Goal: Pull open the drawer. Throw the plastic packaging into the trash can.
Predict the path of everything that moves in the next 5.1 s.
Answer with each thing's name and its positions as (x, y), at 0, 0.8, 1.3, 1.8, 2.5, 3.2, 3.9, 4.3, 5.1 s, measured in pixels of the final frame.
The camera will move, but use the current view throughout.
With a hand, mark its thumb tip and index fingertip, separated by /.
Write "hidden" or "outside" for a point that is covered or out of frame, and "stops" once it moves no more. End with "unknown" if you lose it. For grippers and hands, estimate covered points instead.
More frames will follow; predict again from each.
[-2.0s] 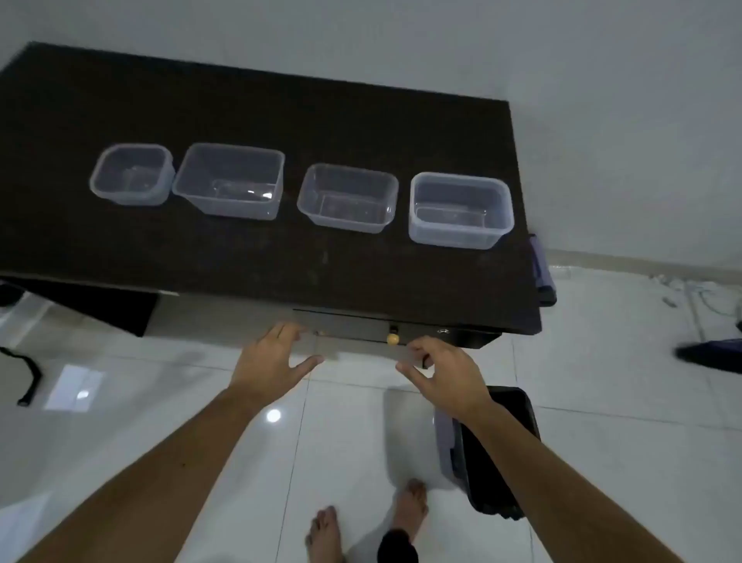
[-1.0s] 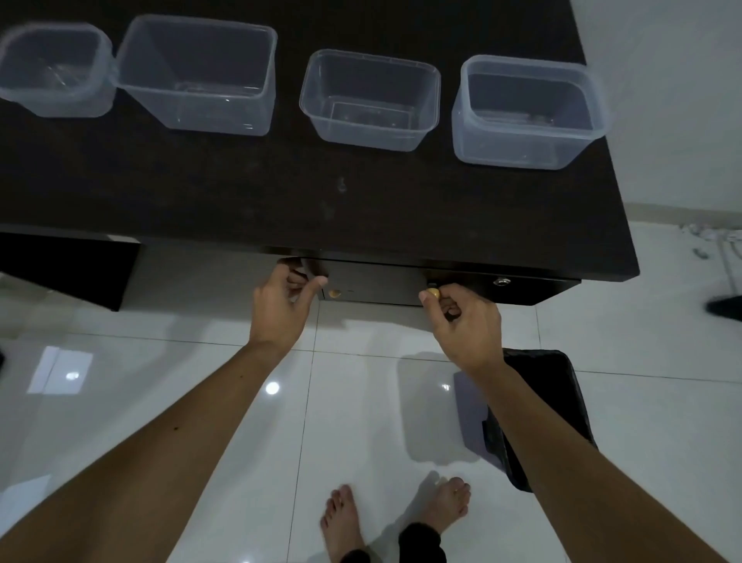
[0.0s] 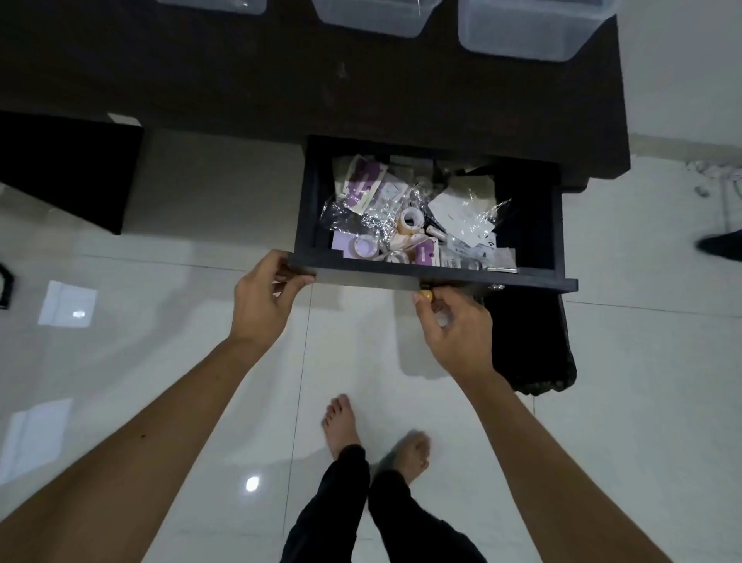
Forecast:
black desk drawer: (429, 221) (434, 264) (435, 258) (425, 252) stops
bundle of plastic packaging: (377, 203) (377, 203) (377, 203) (377, 203) (377, 203) (380, 258) (390, 257) (397, 259) (404, 266)
left hand: (310, 277)/(301, 269) (308, 346)/(300, 337) (303, 347)/(306, 346) (299, 333)/(292, 332) (387, 267)/(380, 212) (366, 247)/(377, 224) (379, 254)/(384, 225) (379, 251)/(408, 209) (391, 267)/(402, 232)
right hand: (422, 295)/(429, 304) (426, 361)/(435, 370) (424, 358)/(435, 368) (411, 353)/(420, 357) (458, 270)/(479, 244) (467, 265)/(470, 265) (470, 269)/(502, 218) (452, 279)/(481, 243) (462, 284)/(490, 244)

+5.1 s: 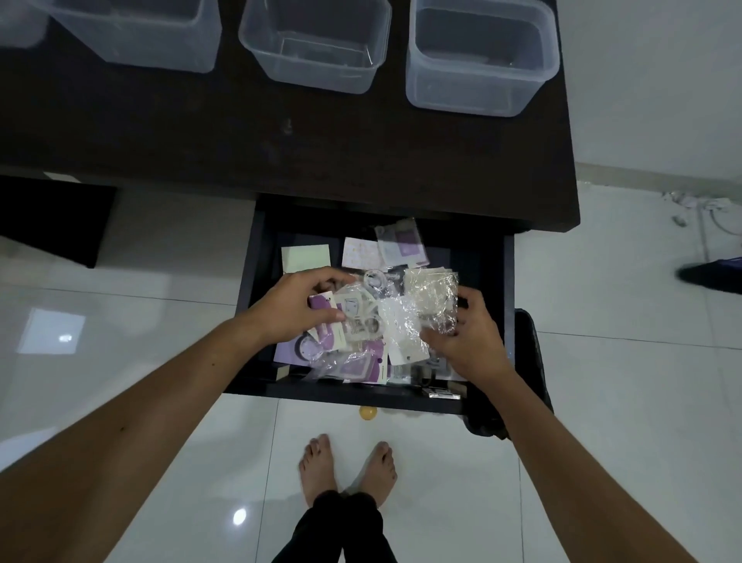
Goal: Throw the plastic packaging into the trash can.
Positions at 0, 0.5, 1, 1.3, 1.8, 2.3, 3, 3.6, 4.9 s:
bundle of plastic packaging: (365, 311) (361, 295) (353, 304) (345, 313) (345, 312) (345, 304) (337, 316) (339, 307) (324, 276)
left hand: (345, 317)/(356, 282) (339, 293)/(351, 245) (348, 300)/(357, 272) (341, 312)/(349, 286) (339, 311)/(348, 287) (326, 268)/(334, 274) (336, 317)/(334, 286) (333, 299)/(339, 278) (313, 281)/(318, 255)
right hand: (420, 334)/(449, 291) (435, 307)/(431, 308) (360, 303)/(384, 280) (402, 257)/(416, 251) (407, 253)/(415, 256) (399, 321)/(401, 316) (398, 337)/(405, 285) (411, 290)/(407, 274) (399, 357)/(397, 331)

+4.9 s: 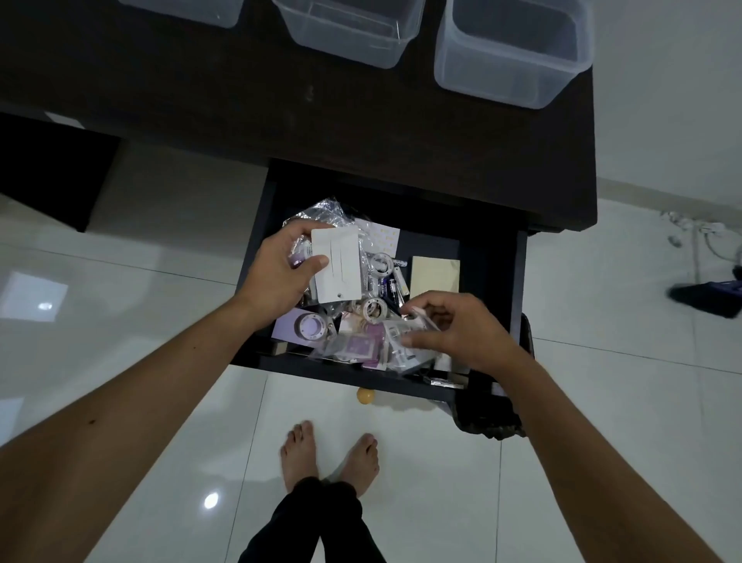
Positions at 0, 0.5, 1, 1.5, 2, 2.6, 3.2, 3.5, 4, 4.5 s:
bundle of plastic packaging: (330, 255) (331, 260) (316, 238) (295, 242) (291, 246) (316, 253) (416, 298) (430, 307) (468, 325) (537, 358)
left hand: (320, 258)/(328, 232) (322, 260)/(329, 238) (303, 238)/(309, 209) (276, 249)/(276, 218) (275, 251)/(275, 222) (304, 251)/(310, 211) (425, 294)/(418, 245) (439, 300)/(435, 255) (501, 330)/(501, 284) (629, 393)/(615, 328)
right hand: (402, 343)/(402, 316) (390, 349)/(401, 328) (393, 323)/(394, 312) (348, 352)/(351, 334) (343, 356)/(342, 337) (430, 293)/(429, 274) (429, 317)/(450, 281) (444, 325)/(471, 280) (569, 333)/(554, 307) (659, 410)/(642, 369)

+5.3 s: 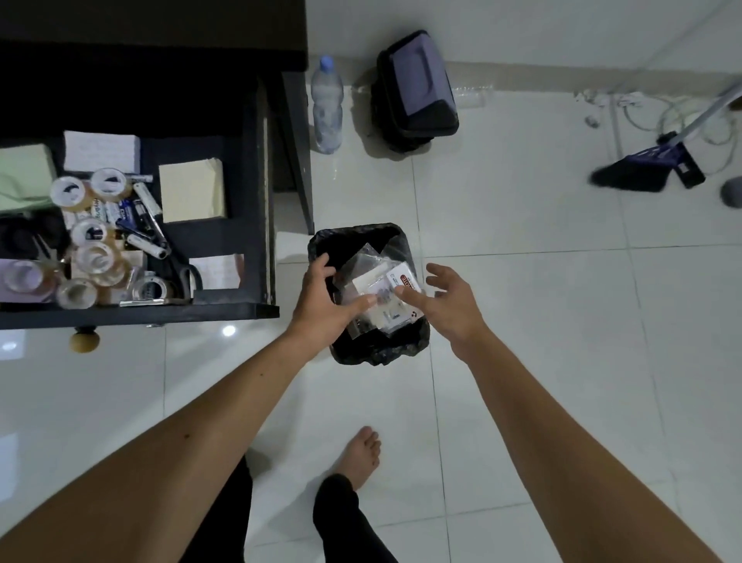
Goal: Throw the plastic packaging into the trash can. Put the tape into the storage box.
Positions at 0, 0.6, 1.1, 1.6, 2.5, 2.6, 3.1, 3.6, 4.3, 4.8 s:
bundle of plastic packaging: (379, 290) (360, 308) (360, 308) hidden hidden hidden hidden hidden hidden hidden
stack of tape rolls: (71, 193) (71, 193) (71, 193) (71, 193) (60, 185) (64, 193) (33, 191) (81, 228) (43, 212) (19, 203)
stack of tape rolls: (110, 185) (110, 185) (110, 185) (110, 185) (131, 189) (131, 192) (132, 191) (142, 191) (130, 251) (124, 263)
left hand: (376, 298)/(332, 256) (388, 315)/(373, 268) (241, 288)/(230, 221) outside (74, 202)/(62, 158) (78, 211)/(61, 159) (50, 213)/(38, 172) (87, 257)/(93, 207) (57, 235)/(58, 202) (39, 228)/(37, 185)
right hand: (398, 285)/(423, 266) (409, 286)/(428, 263) (322, 271)/(342, 224) (46, 257)/(75, 220) (105, 202)/(103, 166) (105, 206)/(99, 168) (102, 210)/(105, 164) (113, 208)/(115, 171) (100, 273)/(98, 230) (108, 283)/(91, 246)

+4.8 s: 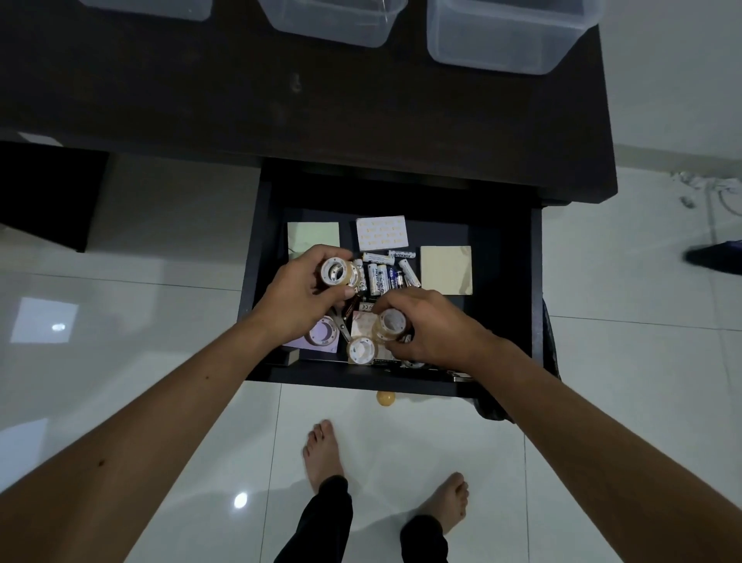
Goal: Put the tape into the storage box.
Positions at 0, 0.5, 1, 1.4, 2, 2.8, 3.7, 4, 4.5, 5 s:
stack of tape rolls: (336, 272) (361, 286) (367, 287) (366, 283) (364, 283) (362, 269) (358, 263) (351, 263) (312, 257) (307, 264)
stack of tape rolls: (390, 324) (401, 282) (388, 275) (389, 277) (390, 281) (413, 316) (420, 352) (418, 353) (365, 349) (368, 348)
left hand: (349, 293)/(350, 259) (372, 308)/(375, 274) (385, 310)/(385, 270) (380, 302)/(384, 269) (376, 306)/(379, 271) (364, 287)/(369, 255) (363, 283)/(364, 249) (355, 283)/(357, 249) (319, 280)/(318, 240) (313, 288)/(311, 247)
right hand: (389, 343)/(378, 310) (393, 299)/(392, 258) (388, 294)/(387, 254) (392, 291)/(390, 254) (396, 298)/(393, 260) (410, 333)/(399, 296) (421, 358)/(406, 342) (418, 360)/(408, 341) (366, 349)/(350, 329) (365, 356)/(356, 337)

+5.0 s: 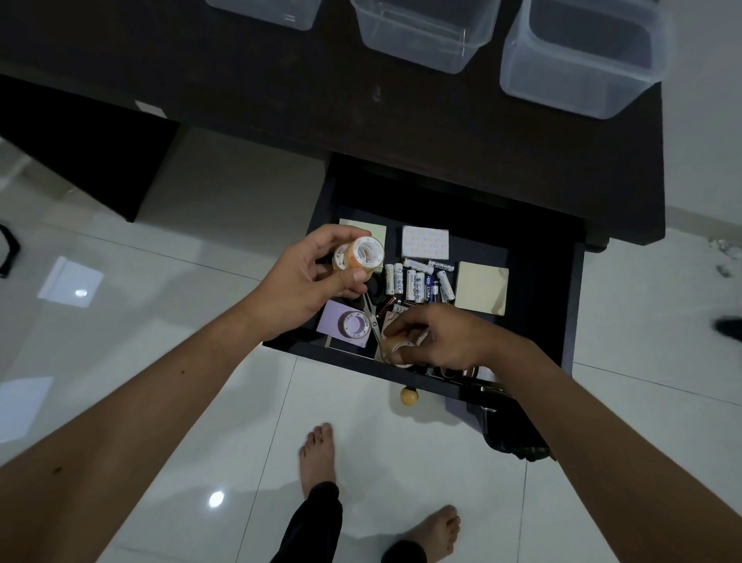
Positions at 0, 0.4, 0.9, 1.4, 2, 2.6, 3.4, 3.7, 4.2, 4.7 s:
stack of tape rolls: (361, 254) (345, 250) (339, 249) (339, 250) (340, 255) (296, 203) outside outside outside outside
stack of tape rolls: (397, 348) (380, 337) (361, 327) (357, 331) (363, 331) (368, 275) outside outside outside outside
left hand: (362, 278)/(366, 240) (347, 275)/(352, 237) (343, 274)/(346, 235) (342, 274)/(345, 237) (344, 279)/(347, 240) (310, 235)/(313, 196) outside outside outside outside
right hand: (395, 354)/(387, 336) (374, 344)/(372, 325) (358, 334)/(353, 305) (357, 349)/(349, 317) (356, 346)/(351, 313) (366, 292)/(362, 254) outside outside outside outside

